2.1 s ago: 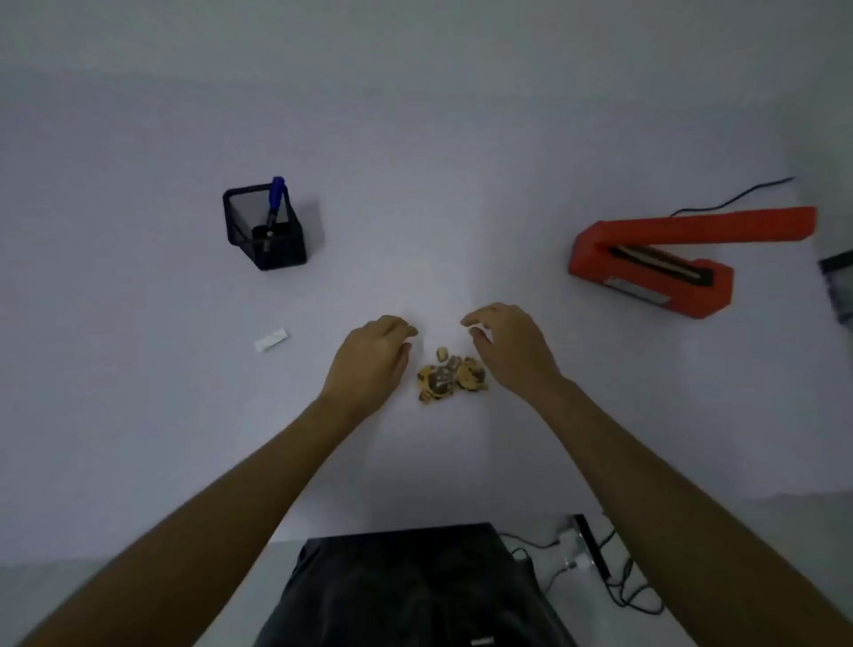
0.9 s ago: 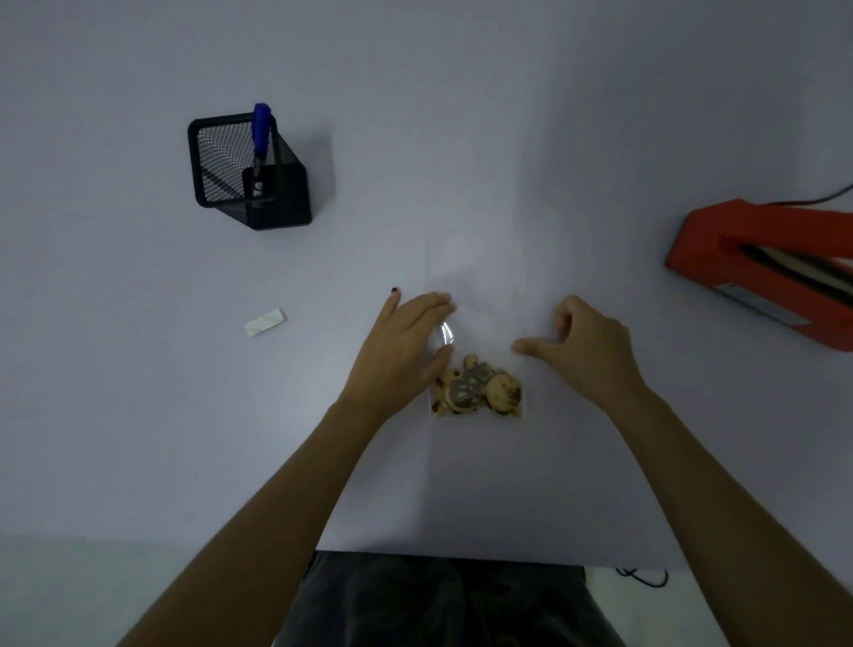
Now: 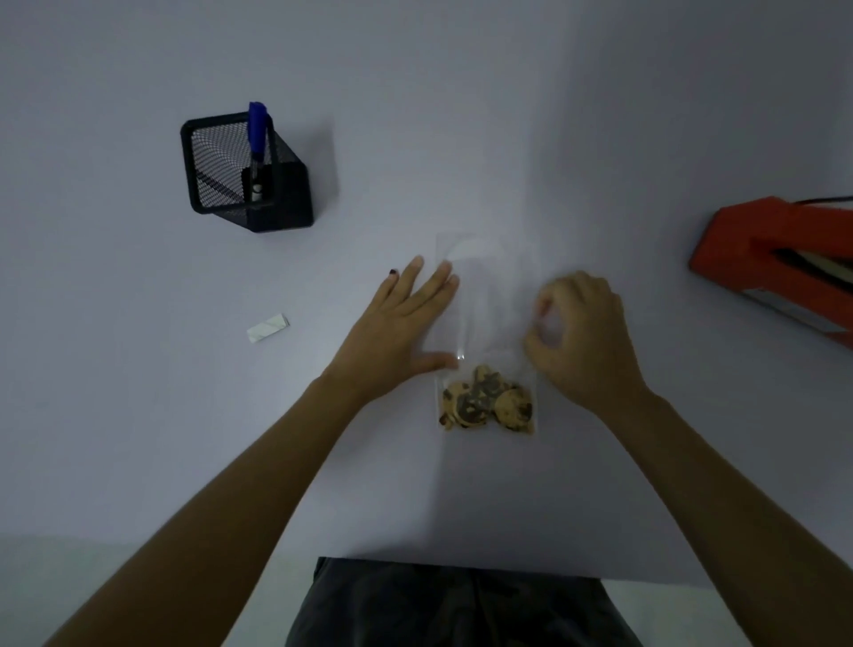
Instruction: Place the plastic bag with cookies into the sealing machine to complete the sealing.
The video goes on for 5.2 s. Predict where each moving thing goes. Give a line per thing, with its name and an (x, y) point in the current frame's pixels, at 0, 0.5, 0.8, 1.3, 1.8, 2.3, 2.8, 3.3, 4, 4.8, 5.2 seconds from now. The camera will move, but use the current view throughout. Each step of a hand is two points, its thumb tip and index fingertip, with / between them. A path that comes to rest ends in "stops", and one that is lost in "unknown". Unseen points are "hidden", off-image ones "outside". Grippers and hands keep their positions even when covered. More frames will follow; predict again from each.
left hand: (457, 358)/(451, 273) (457, 359)/(448, 270) (471, 324)/(466, 270) (462, 346)/(449, 251) (466, 359)/(450, 248) (469, 359)/(451, 249) (470, 359)/(453, 249) (468, 358)/(450, 246) (473, 359)/(450, 245) (469, 319)/(423, 294) (477, 349)/(430, 315)
right hand: (530, 328)/(541, 313) (498, 319)/(529, 248) (496, 322)/(528, 250) (500, 313)/(530, 247) (499, 351)/(553, 249) (463, 295)/(475, 243) (476, 282)/(513, 223) (491, 347)/(543, 250) (522, 354)/(526, 295) stops

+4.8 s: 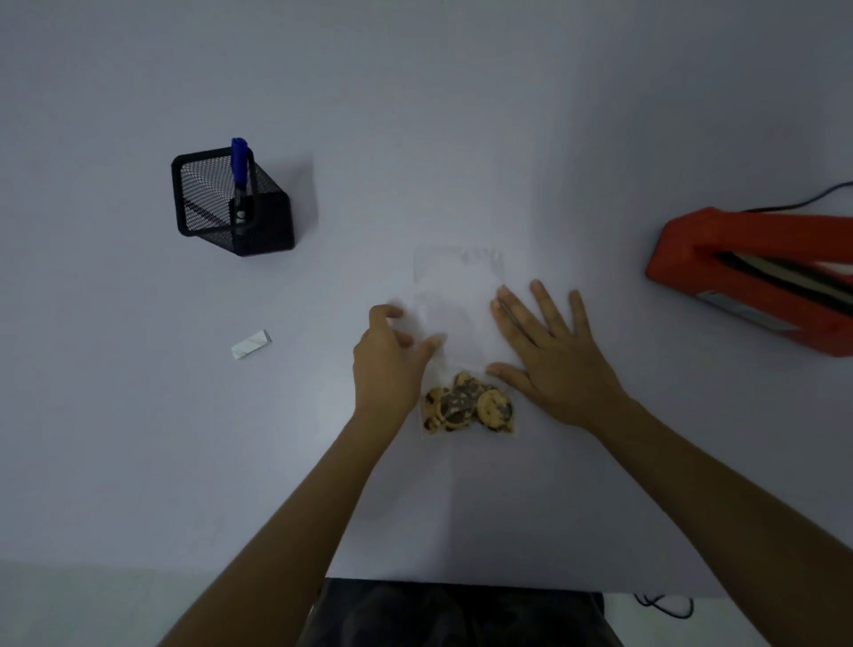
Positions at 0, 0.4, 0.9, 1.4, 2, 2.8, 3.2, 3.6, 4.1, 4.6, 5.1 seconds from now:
clear plastic bag of cookies: (464, 352) (466, 362) (472, 382) (505, 490) (825, 500) outside outside outside outside outside (830, 396)
orange heat sealer: (760, 276) (760, 276) (760, 276) (760, 276) (760, 276) (760, 276) (760, 276) (760, 276) (745, 274) (712, 279) (710, 278)
left hand: (442, 329)/(399, 308) (451, 357)/(406, 327) (447, 349)/(451, 363) (469, 397)/(480, 411) (683, 386)/(688, 411) (740, 314)/(740, 335) (742, 310)/(743, 328) (733, 310)/(738, 330) (728, 308)/(724, 327) (732, 306)/(729, 326) (677, 355)/(676, 348)
right hand: (494, 367)/(502, 307) (492, 367)/(502, 305) (488, 365)/(524, 293) (561, 418)/(551, 407) (772, 435)/(764, 441) (832, 371)/(800, 382) (839, 363)/(804, 377) outside outside outside outside

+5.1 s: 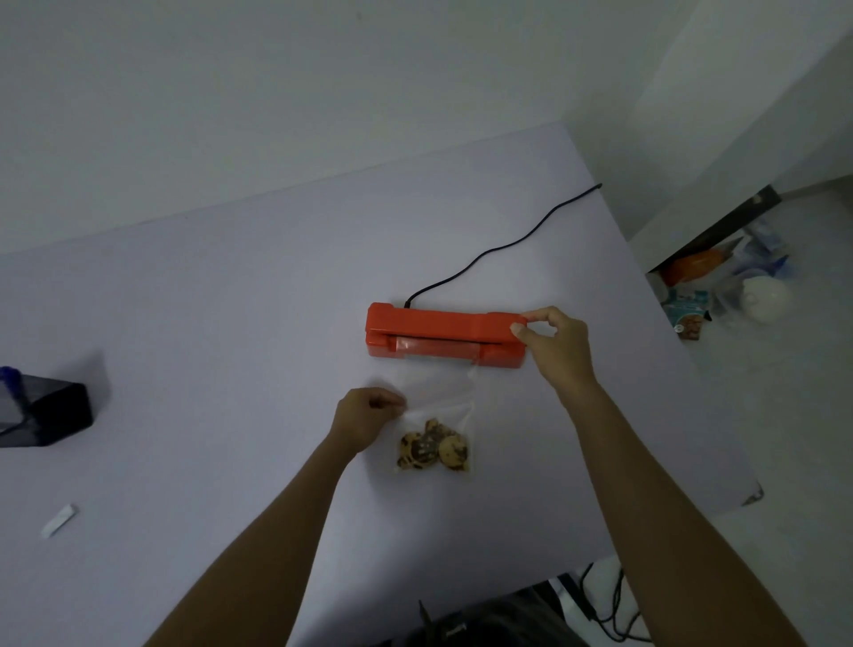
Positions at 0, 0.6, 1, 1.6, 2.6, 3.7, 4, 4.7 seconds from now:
clear plastic bag of cookies: (435, 411) (436, 410) (436, 410) (436, 411) (435, 410) (421, 381) (406, 394) (273, 460)
left hand: (400, 407)/(404, 401) (401, 408)/(401, 404) (401, 408)/(401, 404) (401, 406)/(393, 398) (379, 336)/(378, 305) (378, 331)/(374, 297) (335, 415)/(359, 371) (224, 480)/(214, 497)
right hand: (510, 325)/(518, 322) (514, 324)/(521, 322) (514, 325)/(521, 323) (516, 320)/(525, 317) (464, 364)/(462, 374) (463, 372)/(457, 375) (436, 383)/(424, 379) (286, 408)/(281, 409)

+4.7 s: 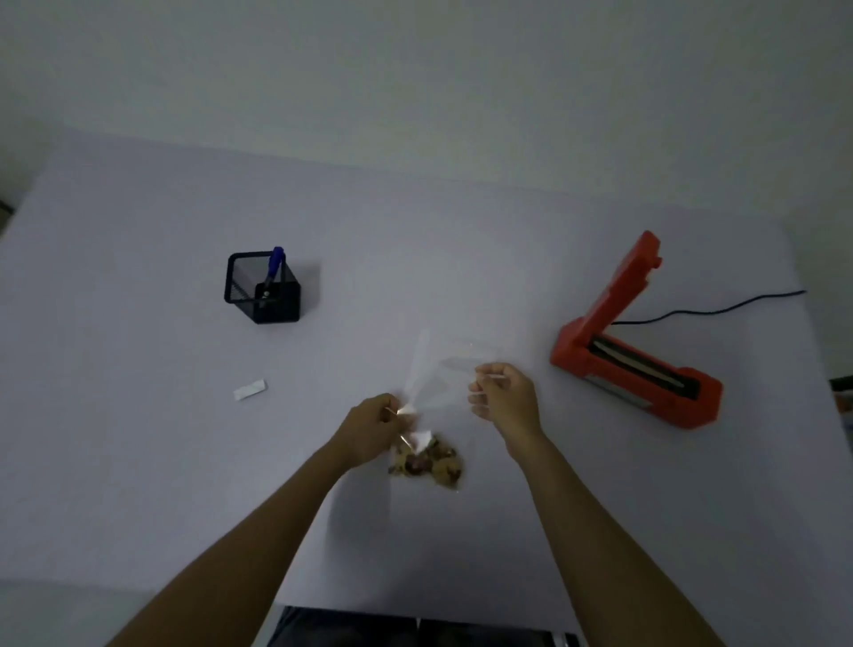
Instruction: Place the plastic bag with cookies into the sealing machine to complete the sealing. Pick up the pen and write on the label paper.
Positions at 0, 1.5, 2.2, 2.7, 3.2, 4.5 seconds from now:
clear plastic bag of cookies: (441, 418) (419, 424) stops
blue marker pen: (273, 271) (243, 248) (274, 302) (305, 254) (302, 332) (265, 437)
small blue pen cap: hidden (191, 274) (118, 288) (41, 303) (156, 336) (173, 339)
left hand: (413, 417)/(398, 428) (191, 285)/(196, 256) (169, 344)/(176, 357) (19, 286)/outside (142, 339)/(151, 343) (225, 384)/(239, 376)
right hand: (482, 377)/(477, 377) (257, 207)/(262, 215) (196, 278)/(205, 327) (253, 228)/(236, 262) (261, 295)/(243, 319) (262, 443)/(251, 424)

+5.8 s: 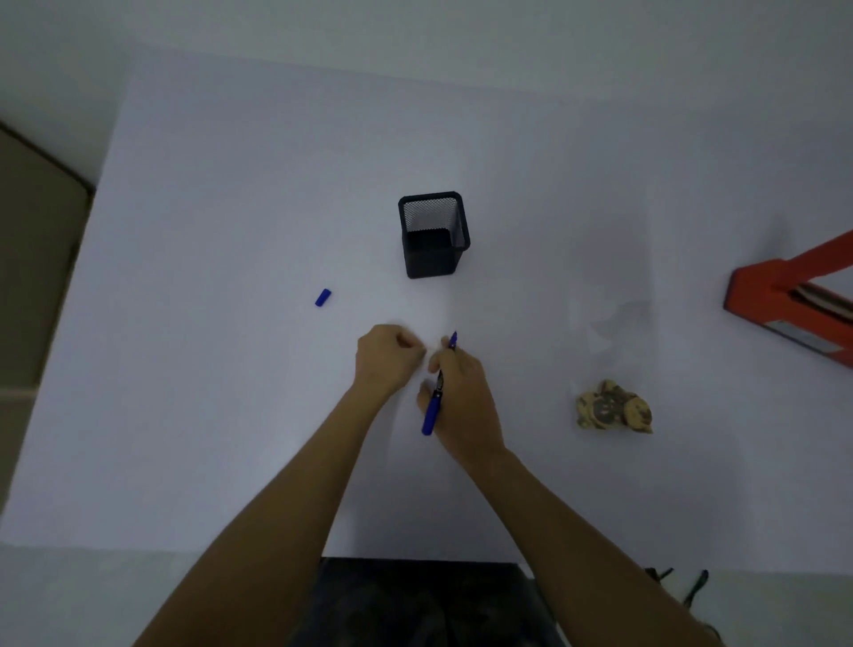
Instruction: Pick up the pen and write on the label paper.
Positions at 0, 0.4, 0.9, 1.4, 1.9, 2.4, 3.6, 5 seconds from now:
blue marker pen: (440, 384) (451, 358) (483, 347) (466, 334) (457, 336) (478, 330) (477, 335) (484, 318)
left hand: (416, 346)/(419, 350) (437, 336)/(435, 339) (442, 334)/(451, 329) (447, 321)/(448, 332) (445, 363)/(444, 333) stops
right hand: (427, 386)/(431, 373) (435, 357)/(446, 354) (470, 337)/(477, 338) (468, 337)/(460, 329) (459, 327)/(454, 327) (456, 301)/(449, 305) (440, 301)/(449, 319) (452, 306)/(458, 321)

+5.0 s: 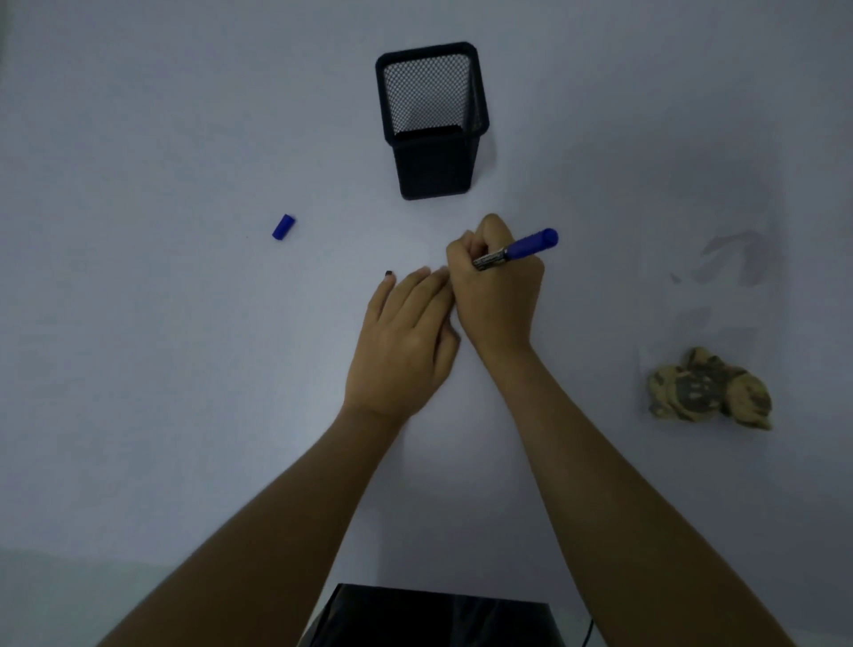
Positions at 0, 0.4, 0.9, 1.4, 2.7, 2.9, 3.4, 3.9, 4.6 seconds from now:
blue marker pen: (510, 252) (513, 247) (519, 244) (522, 246) (531, 237) (528, 241) (549, 232) (523, 266) (523, 271)
right hand: (463, 236)/(471, 257) (467, 233)/(472, 255) (473, 234)/(477, 255) (472, 237)/(474, 258) (478, 234)/(481, 257) (477, 229)/(479, 252) (478, 218)/(481, 249) (457, 231)/(472, 261) (478, 237)/(484, 267)

